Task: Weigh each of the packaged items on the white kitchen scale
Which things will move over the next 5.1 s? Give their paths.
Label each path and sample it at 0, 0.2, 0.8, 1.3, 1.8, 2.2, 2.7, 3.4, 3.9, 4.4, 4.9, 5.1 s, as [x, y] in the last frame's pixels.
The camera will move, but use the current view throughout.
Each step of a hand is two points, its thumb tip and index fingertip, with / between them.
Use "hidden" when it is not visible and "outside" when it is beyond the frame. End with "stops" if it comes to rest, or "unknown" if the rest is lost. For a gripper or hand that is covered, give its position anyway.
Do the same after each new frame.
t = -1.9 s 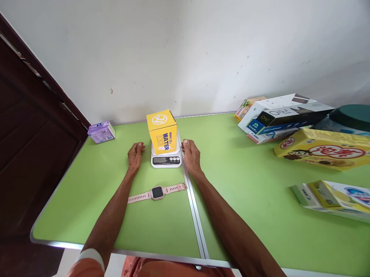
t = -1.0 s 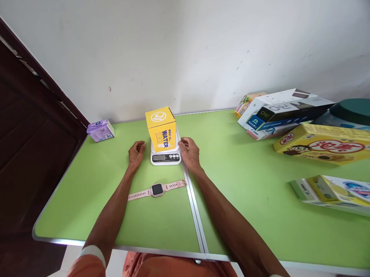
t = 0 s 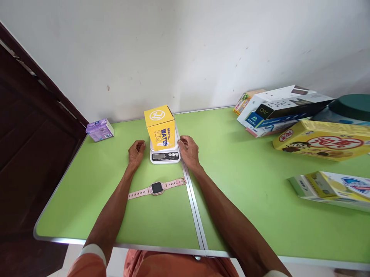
left hand: [145, 144]/[144, 143] [145, 144]/[144, 143] [145, 144]/[144, 143] [145, 144]/[145, 143] [145, 144]/[145, 143] [145, 144]/[145, 143] [145, 144]/[145, 143] [146, 144]/[145, 143] [145, 144]/[145, 142] [146, 144]/[145, 143] [138, 138]/[143, 138] [144, 142]/[142, 129]

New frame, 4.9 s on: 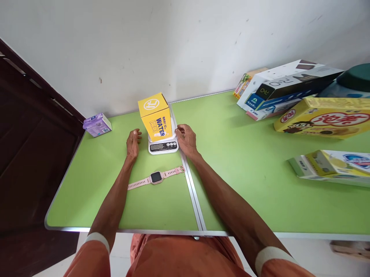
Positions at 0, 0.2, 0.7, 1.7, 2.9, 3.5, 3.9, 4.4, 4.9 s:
yellow cube box marked WATER: [156, 116] [156, 116] [158, 117] [115, 126] [102, 120] stops
small white and yellow soap box: [339, 163] [339, 163] [339, 163] [339, 163] [339, 163] [339, 163] [339, 163] [339, 163] [223, 136]
long pale green toothpaste box: [332, 178] [332, 178] [332, 178] [332, 178] [332, 178] [332, 178] [332, 178] [369, 167] [233, 142]
left hand: [135, 130]/[140, 131] [140, 133]/[138, 121] [160, 135]/[146, 117] [123, 134]/[107, 131] unknown
right hand: [175, 130]/[175, 129] [175, 128]/[175, 128] [169, 127]/[166, 123] [115, 136]/[119, 127] [116, 164]/[118, 151] outside outside outside [247, 141]/[248, 135]

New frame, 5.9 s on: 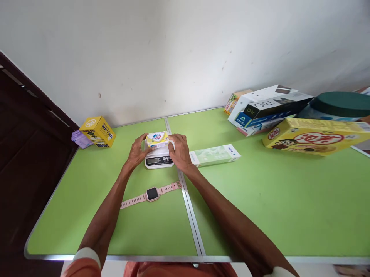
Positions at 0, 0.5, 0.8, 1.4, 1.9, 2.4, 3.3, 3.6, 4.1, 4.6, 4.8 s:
small white and yellow soap box: [158, 139] [157, 142] [157, 142] [157, 142] [157, 142] [157, 142] [158, 140] [147, 146] [98, 173] [88, 165] [88, 161]
left hand: [154, 147]/[148, 134] [134, 144]/[133, 136] [131, 146]/[132, 137] [137, 147]/[135, 136] [139, 146]/[135, 137] [143, 147]/[137, 137] [157, 149]/[150, 136] [148, 153]/[141, 141] [100, 180]/[93, 171] [90, 171]/[83, 163] [90, 167]/[82, 160]
right hand: [170, 143]/[163, 139] [169, 143]/[171, 133] [175, 142]/[173, 136] [175, 142]/[171, 136] [174, 142]/[170, 136] [171, 143]/[167, 137] [166, 146]/[163, 139] [158, 153]/[156, 138] [120, 178]/[117, 170] [131, 176]/[130, 172] [131, 173]/[129, 171]

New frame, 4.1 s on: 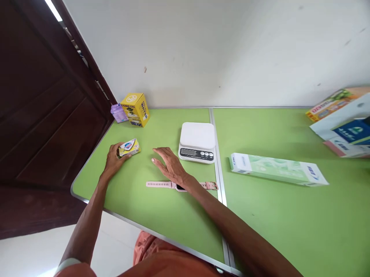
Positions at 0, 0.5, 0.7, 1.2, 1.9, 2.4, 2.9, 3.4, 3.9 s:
small white and yellow soap box: [128, 148] [120, 138] [120, 134] [119, 129] stops
long pale green toothpaste box: [275, 169] [275, 169] [275, 169] [275, 169] [275, 169] [275, 165] [268, 159] [197, 132] [197, 133]
left hand: [130, 154]/[125, 144] [122, 144]/[116, 135] [122, 140]/[115, 132] [120, 135]/[112, 127] [131, 131]/[117, 120] [254, 182]/[259, 158] [240, 167]/[242, 150] [180, 140]/[179, 125] [172, 128]/[166, 121]
right hand: [152, 158]/[148, 150] [164, 159]/[161, 156] [164, 157]/[161, 155] [148, 159]/[145, 156] [360, 175]/outside [294, 171]/[304, 160] [304, 166]/[306, 158] [217, 133]/[217, 124] [232, 135]/[223, 131]

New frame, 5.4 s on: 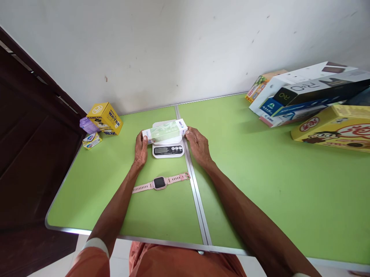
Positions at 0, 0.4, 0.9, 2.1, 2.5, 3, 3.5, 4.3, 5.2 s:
small white and yellow soap box: [92, 141] [92, 141] [92, 141] [92, 141] [92, 141] [92, 141] [92, 141] [92, 141] [100, 139]
long pale green toothpaste box: [165, 132] [165, 132] [165, 132] [165, 131] [163, 130] [118, 154] [107, 160] [108, 150] [107, 150]
left hand: [145, 136]/[146, 131] [145, 136]/[147, 131] [146, 136]/[149, 132] [153, 138]/[143, 129] [153, 139]/[143, 130] [108, 168]/[96, 159] [100, 172]/[91, 164] [106, 155]/[81, 145] [91, 141]/[91, 143]
right hand: [187, 130]/[182, 128] [187, 131]/[182, 128] [186, 131]/[182, 128] [183, 132]/[180, 130] [182, 131]/[179, 126] [134, 154]/[133, 145] [121, 164]/[122, 158] [123, 156]/[122, 149] [122, 157]/[120, 149]

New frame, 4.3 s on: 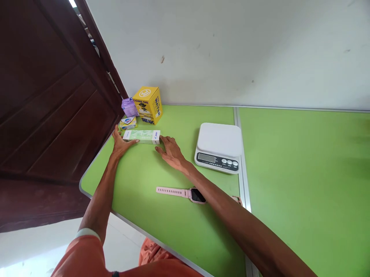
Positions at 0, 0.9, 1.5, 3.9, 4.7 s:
small white and yellow soap box: [128, 122] [136, 123] [141, 122] stops
long pale green toothpaste box: [142, 136] [141, 136] [143, 138] [134, 133] [134, 133]
left hand: [138, 140]/[117, 124] [129, 123]/[126, 124] [139, 140]/[135, 130] outside [263, 148]/[254, 132]

